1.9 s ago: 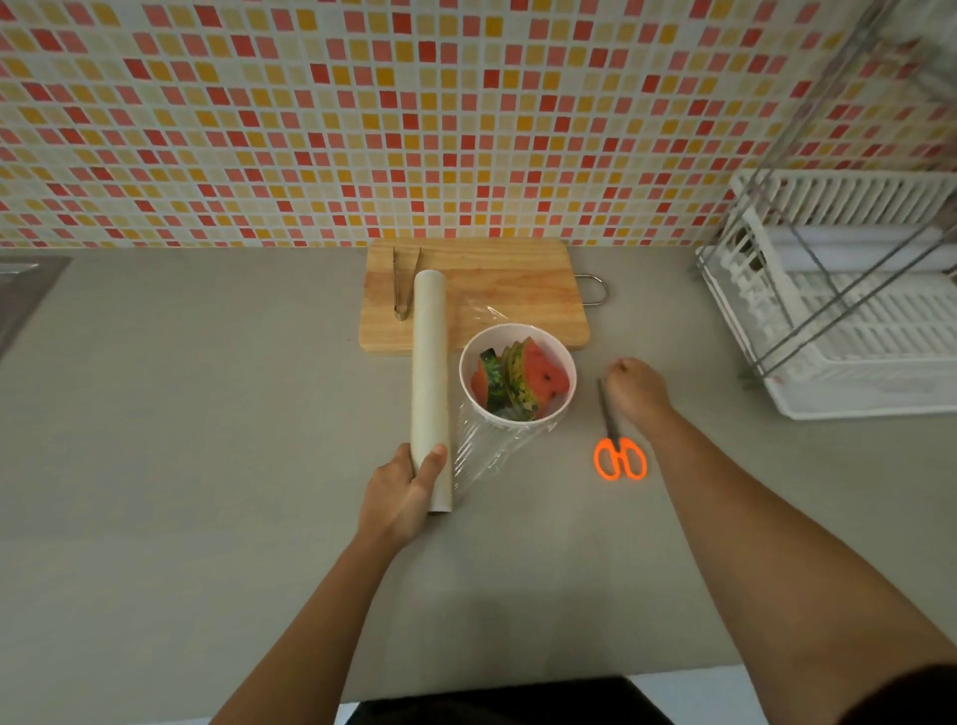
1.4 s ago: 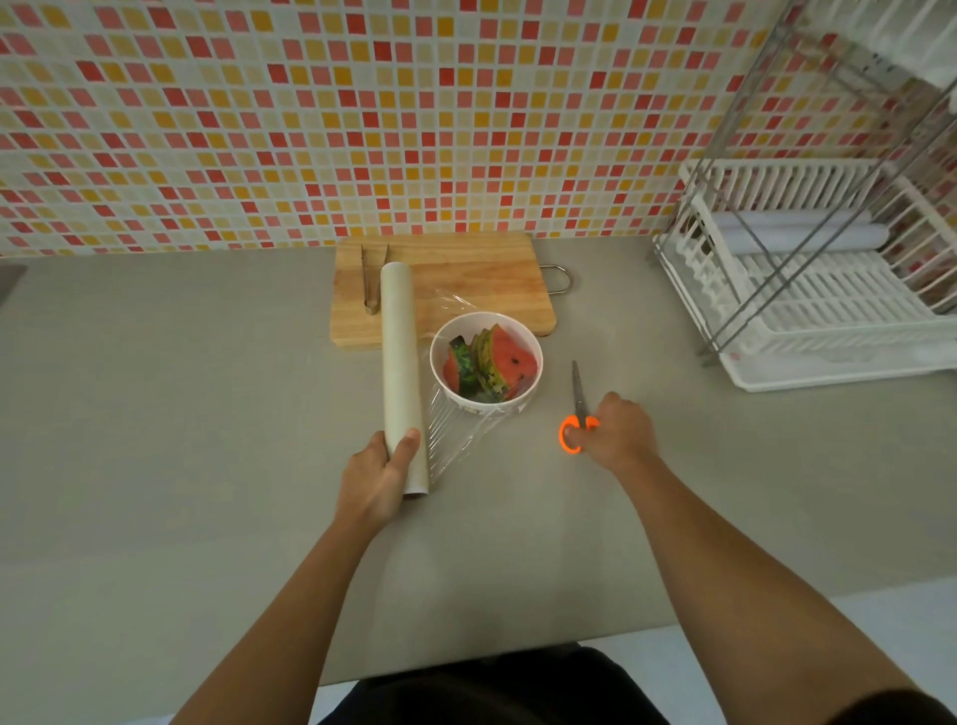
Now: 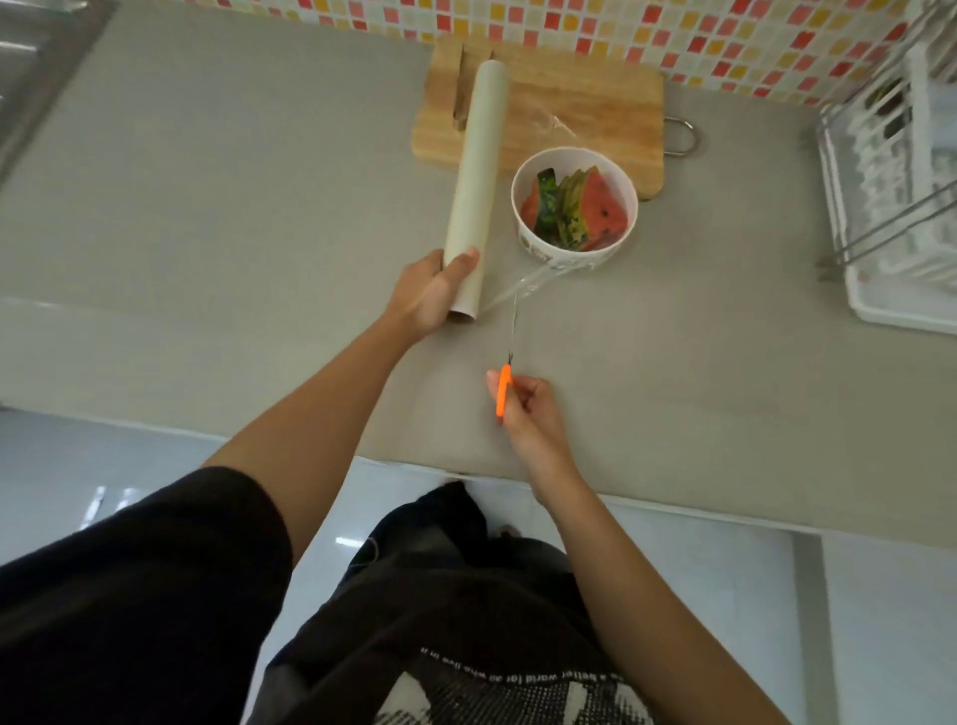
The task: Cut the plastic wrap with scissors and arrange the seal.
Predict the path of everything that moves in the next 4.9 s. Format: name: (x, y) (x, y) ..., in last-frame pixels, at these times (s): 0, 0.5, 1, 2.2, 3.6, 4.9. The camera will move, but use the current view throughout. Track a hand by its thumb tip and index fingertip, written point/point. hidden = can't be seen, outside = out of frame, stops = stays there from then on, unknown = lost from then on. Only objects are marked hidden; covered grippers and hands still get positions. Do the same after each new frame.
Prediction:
roll of plastic wrap: (477, 185) (475, 188) (475, 190) (473, 189) (469, 208) (429, 221)
orange-handled scissors: (508, 363) (485, 348) (474, 328) (482, 251) (483, 209) (462, 191)
clear sheet of plastic wrap: (550, 211) (548, 207) (550, 204) (550, 190) (557, 197) (551, 192)
left hand: (473, 249)/(465, 274) (474, 244)/(465, 271) (477, 239)/(466, 271) (461, 238)/(460, 272) (469, 166)/(477, 191) (430, 177)/(437, 197)
right hand: (487, 371)/(494, 390) (464, 350)/(472, 372) (454, 348)/(458, 354) (474, 260)/(474, 287) (466, 224)/(462, 231) (444, 194)/(444, 219)

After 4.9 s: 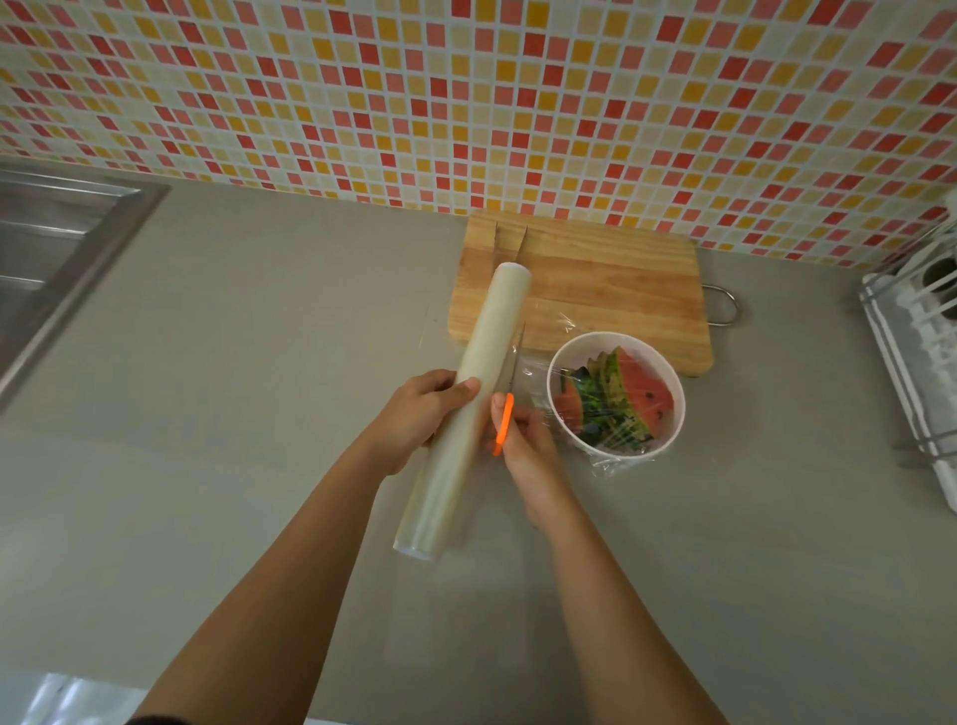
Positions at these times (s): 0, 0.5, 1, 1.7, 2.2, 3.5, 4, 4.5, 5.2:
roll of plastic wrap: (468, 404) (449, 411) (421, 415) (347, 442) (345, 440) (351, 445) stops
orange-handled scissors: (510, 393) (507, 370) (497, 350) (462, 377) (443, 461) (427, 469) stops
white bowl of watermelon slices: (616, 395) (616, 395) (616, 395) (616, 395) (616, 395) (609, 397) (598, 447) stops
clear sheet of plastic wrap: (604, 390) (605, 392) (608, 396) (608, 396) (608, 396) (608, 397) (602, 439) stops
left hand: (476, 380)/(480, 393) (456, 385)/(461, 390) (430, 393)/(439, 399) (345, 403)/(362, 408) (348, 409)/(336, 405) (518, 390)/(548, 415) (546, 367)/(562, 400) (545, 374)/(546, 399) (560, 355)/(542, 393)
right hand: (491, 395)/(488, 416) (490, 369)/(488, 390) (478, 342)/(479, 375) (445, 382)/(454, 398) (437, 466)/(451, 462) (688, 332)/(644, 355) (690, 385)/(642, 428) (667, 375)/(646, 386) (670, 368)/(641, 390)

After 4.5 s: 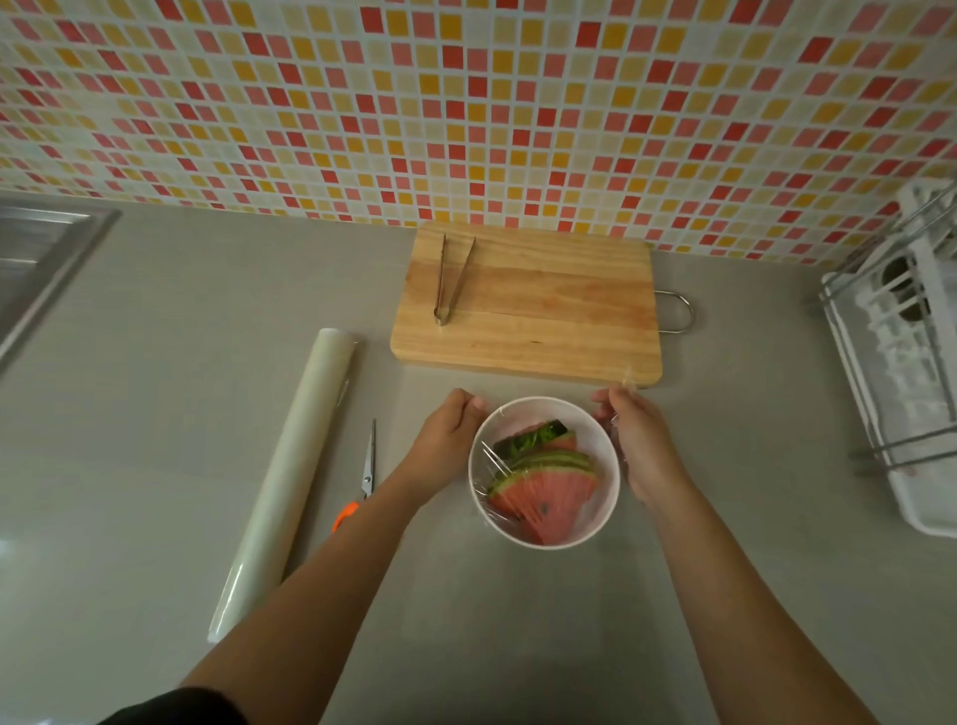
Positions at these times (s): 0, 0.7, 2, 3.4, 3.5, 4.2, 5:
left hand: (482, 394)/(483, 419) (495, 375)/(481, 413) (496, 385)/(492, 415) (486, 386)/(483, 401) (490, 389)/(490, 405) (491, 409)/(506, 410) (465, 408)/(488, 409)
right hand: (610, 389)/(589, 402) (609, 384)/(581, 407) (609, 377)/(589, 403) (609, 395)/(574, 408) (603, 397)/(576, 410) (606, 416)/(591, 396) (615, 429)/(589, 395)

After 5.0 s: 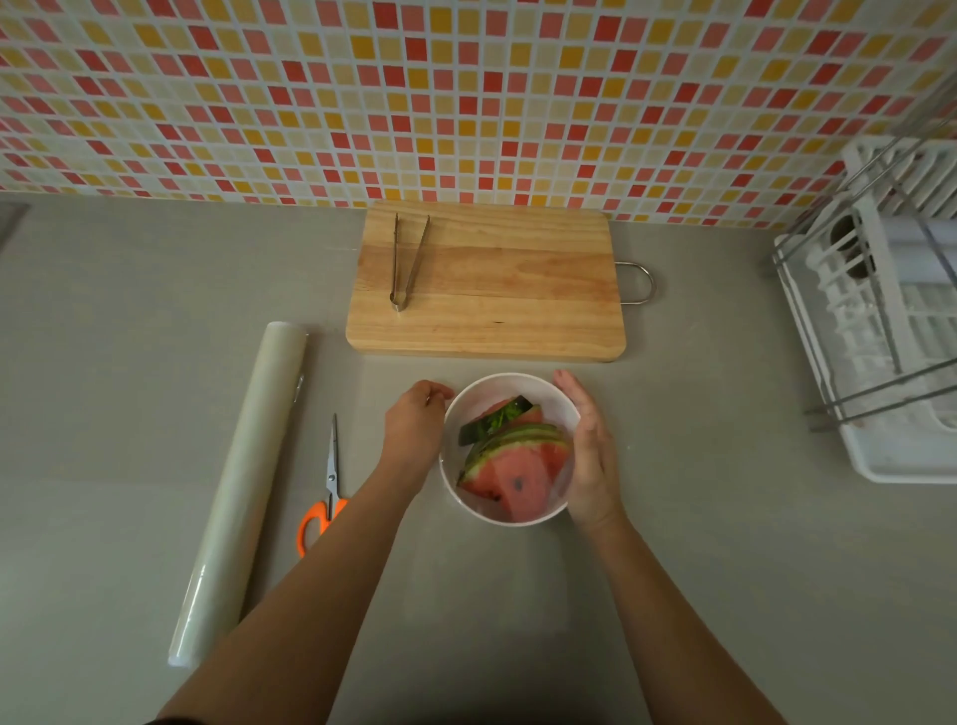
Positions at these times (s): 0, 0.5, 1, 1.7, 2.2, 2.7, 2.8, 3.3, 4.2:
left hand: (430, 394)/(454, 393) (428, 400)/(447, 396) (388, 391)/(412, 391) (452, 411)/(456, 371) (446, 406)/(457, 380) (429, 413)/(451, 388) (427, 415)/(449, 390) (389, 407)/(391, 381) (477, 382)/(479, 401)
right hand: (580, 404)/(555, 371) (596, 395)/(533, 425) (568, 372)/(516, 353) (598, 354)/(536, 351) (608, 385)/(547, 367) (613, 373)/(558, 389) (603, 365)/(555, 395) (606, 382)/(594, 401) (533, 370)/(516, 392)

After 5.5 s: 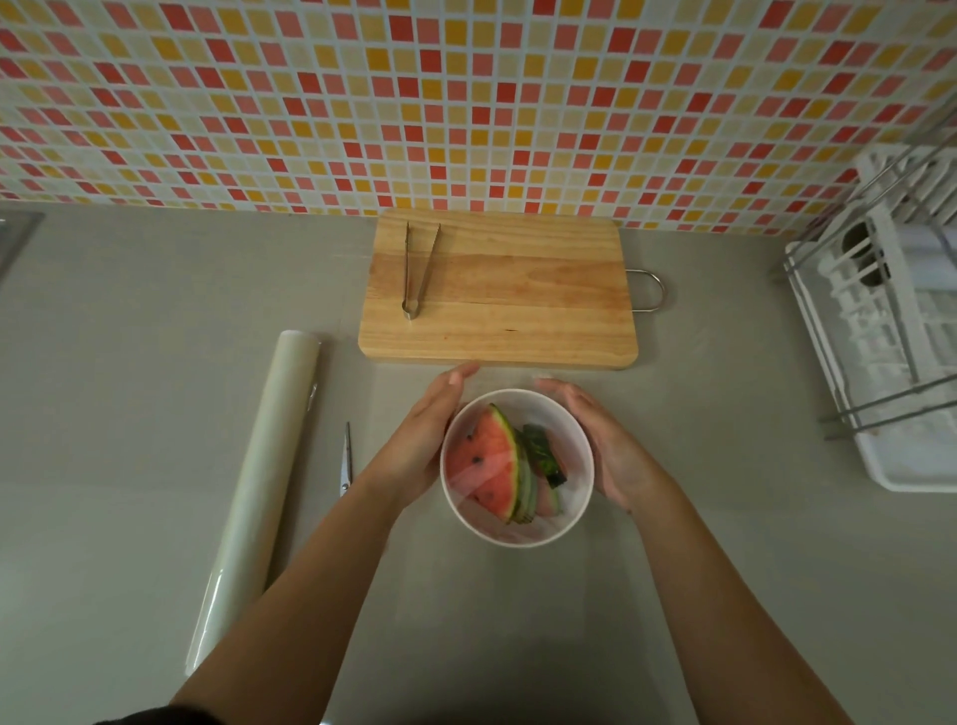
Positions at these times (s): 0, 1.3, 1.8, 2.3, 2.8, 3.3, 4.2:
white bowl of watermelon slices: (517, 466) (517, 466) (518, 467) (519, 464) (520, 466) (514, 463) (497, 440)
clear sheet of plastic wrap: (517, 466) (517, 466) (518, 467) (519, 464) (520, 466) (514, 463) (497, 440)
left hand: (462, 375)/(489, 379) (456, 372)/(480, 402) (411, 384)/(452, 371) (444, 378)/(507, 405) (447, 378)/(486, 442) (382, 412)/(416, 394) (404, 403)/(438, 387)
right hand: (556, 390)/(528, 390) (586, 376)/(556, 393) (614, 383)/(557, 367) (569, 361)/(510, 401) (561, 367)/(550, 444) (633, 449)/(560, 426) (584, 410)/(538, 404)

